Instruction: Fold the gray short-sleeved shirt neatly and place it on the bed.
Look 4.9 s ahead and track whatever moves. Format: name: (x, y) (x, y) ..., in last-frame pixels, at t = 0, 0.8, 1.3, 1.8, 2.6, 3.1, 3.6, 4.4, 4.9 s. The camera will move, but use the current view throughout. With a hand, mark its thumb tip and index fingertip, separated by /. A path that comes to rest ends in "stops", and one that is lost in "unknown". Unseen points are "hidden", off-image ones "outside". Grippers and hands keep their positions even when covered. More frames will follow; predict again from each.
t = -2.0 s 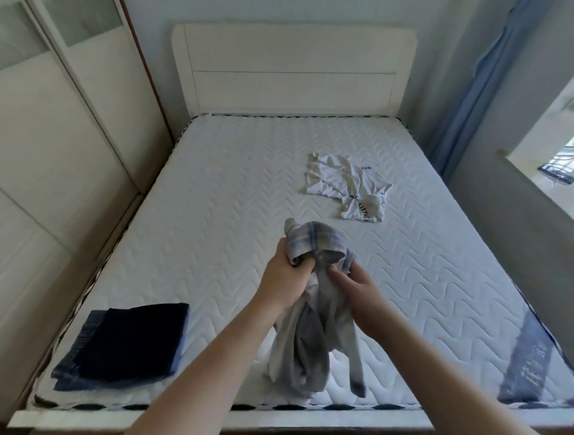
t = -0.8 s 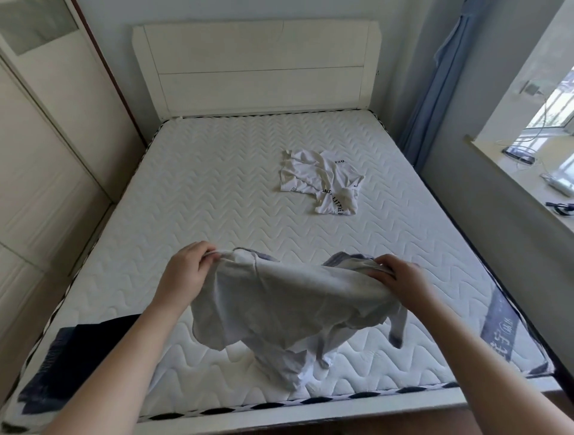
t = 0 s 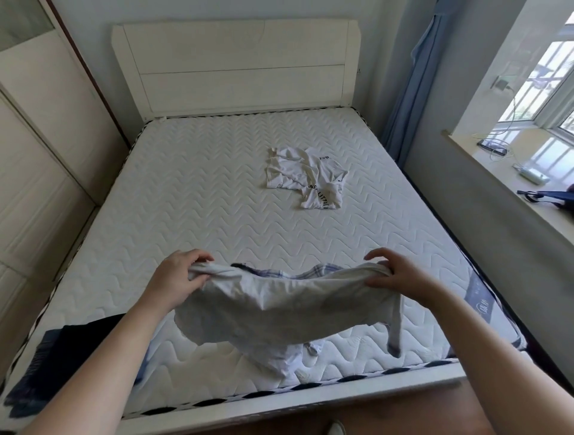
gray short-sleeved shirt with plaid collar: (285, 309) (266, 335) (277, 338) (336, 358) (357, 379) (288, 312) (270, 284) (281, 264) (280, 264)
left hand: (208, 279)/(211, 261) (200, 291)/(196, 292) (206, 285)/(203, 268) (218, 261)/(212, 256) (225, 261)/(221, 250) (214, 233)/(213, 234) (223, 227)/(222, 221) (237, 218)/(236, 216) (235, 208)/(235, 206)
right hand: (366, 284)/(364, 264) (359, 297)/(361, 314) (371, 302)/(372, 281) (470, 268)/(484, 275) (493, 234)/(475, 247) (367, 222)/(366, 225) (331, 225)/(331, 222) (312, 206)/(311, 204) (309, 198)/(308, 196)

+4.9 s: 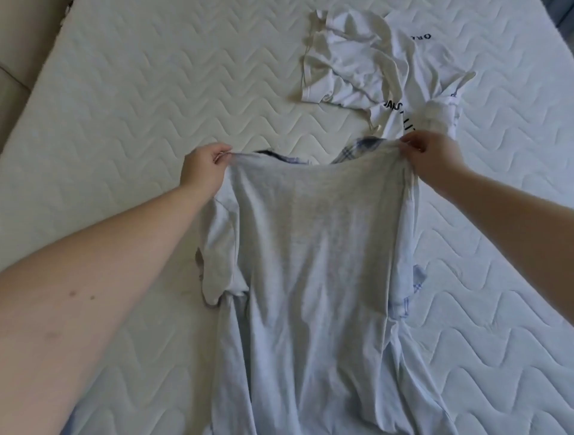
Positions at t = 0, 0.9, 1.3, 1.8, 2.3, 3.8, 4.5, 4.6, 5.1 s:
gray short-sleeved shirt with plaid collar: (316, 296) (321, 320) (326, 325) (320, 324) (318, 335) (332, 371) (326, 362) (328, 375) (325, 406)
left hand: (228, 156)/(229, 151) (220, 274)/(215, 272) (173, 292)/(169, 271) (243, 403)/(217, 386) outside outside outside outside outside
right hand: (403, 146)/(399, 140) (401, 268)/(406, 279) (482, 271)/(479, 252) (400, 394)/(423, 375) outside outside outside outside outside

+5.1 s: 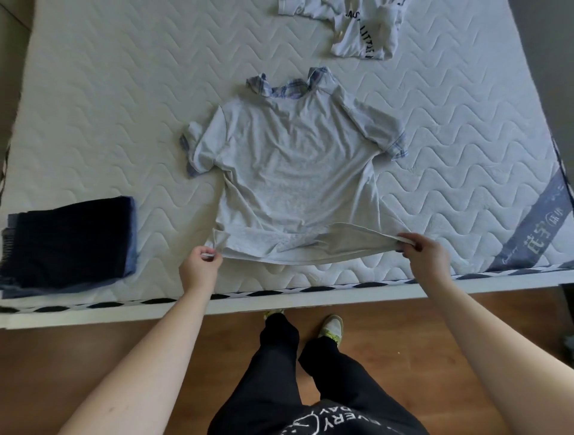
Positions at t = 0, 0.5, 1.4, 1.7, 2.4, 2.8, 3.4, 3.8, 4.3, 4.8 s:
gray short-sleeved shirt with plaid collar: (299, 175) (297, 174) (306, 115) (300, 97) (293, 0) (289, 2) outside outside (293, 97) (292, 152)
left hand: (218, 253)/(215, 255) (215, 243)/(202, 249) (163, 113)/(172, 97) (145, 23)/outside outside outside unknown
right hand: (406, 248)/(396, 236) (415, 248)/(405, 236) (481, 103)/(468, 96) (482, 15)/outside outside outside outside outside (462, 93)/(450, 95) (414, 203)/(411, 208)

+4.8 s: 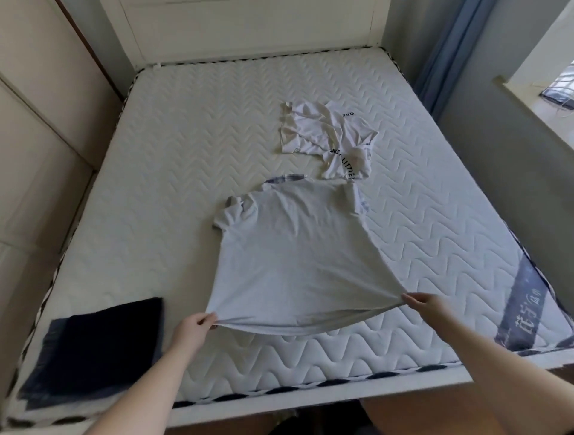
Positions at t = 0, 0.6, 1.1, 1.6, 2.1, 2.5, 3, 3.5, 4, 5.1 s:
gray short-sleeved shirt with plaid collar: (300, 256) (302, 270) (304, 274) (304, 271) (304, 271) (304, 271) (304, 271) (305, 264) (304, 266) (298, 262)
left hand: (215, 318)/(218, 324) (216, 365)/(222, 363) (224, 384)/(231, 378) (236, 376)/(232, 361) (277, 374)/(278, 351) (259, 343)/(262, 336) (237, 283)/(238, 278) (216, 235)/(211, 234) (239, 222)/(234, 222) (199, 250)/(198, 256)
right hand: (402, 296)/(402, 299) (412, 346)/(408, 339) (409, 358)/(404, 354) (378, 353)/(380, 337) (310, 369)/(305, 354) (295, 335)/(295, 324) (278, 281)/(277, 266) (254, 248)/(252, 234) (247, 226)/(248, 212) (239, 235)/(240, 221)

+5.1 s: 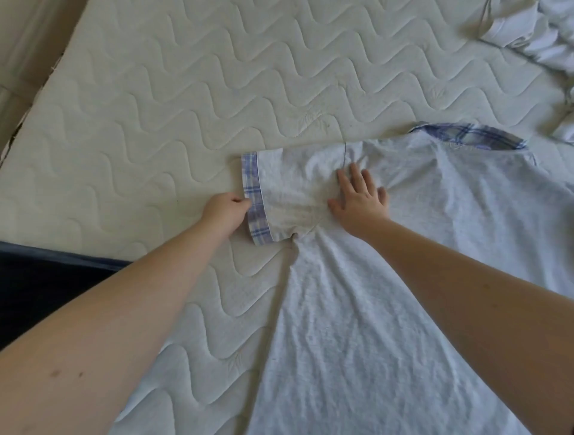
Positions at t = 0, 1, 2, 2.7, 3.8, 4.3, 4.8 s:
gray short-sleeved shirt with plaid collar: (422, 291) (433, 300) (447, 319) (443, 314) (462, 334) (476, 334) (483, 354)
left hand: (247, 199)/(244, 211) (308, 193)/(313, 178) (370, 257)/(365, 249) (396, 157)/(390, 151) (337, 311)/(327, 317) (307, 406)/(304, 400) outside
right hand: (330, 198)/(341, 167) (337, 164)/(329, 164) (460, 219)/(458, 230) (448, 246)/(440, 247) (362, 323)/(364, 331) (329, 433)/outside outside

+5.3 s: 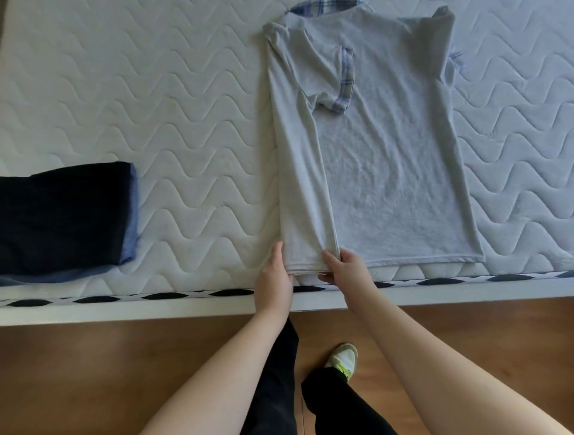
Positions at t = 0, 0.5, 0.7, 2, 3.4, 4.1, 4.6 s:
left hand: (287, 270)/(278, 240) (285, 278)/(280, 275) (278, 273)/(273, 266) (303, 134)/(298, 108) (285, 34)/(273, 35) (274, 37)/(268, 34) (272, 31)/(266, 33)
right hand: (324, 250)/(319, 252) (326, 260)/(331, 276) (328, 239)/(337, 245) (332, 111)/(343, 106) (342, 76)/(346, 75) (332, 103)/(346, 105) (326, 106)/(323, 115)

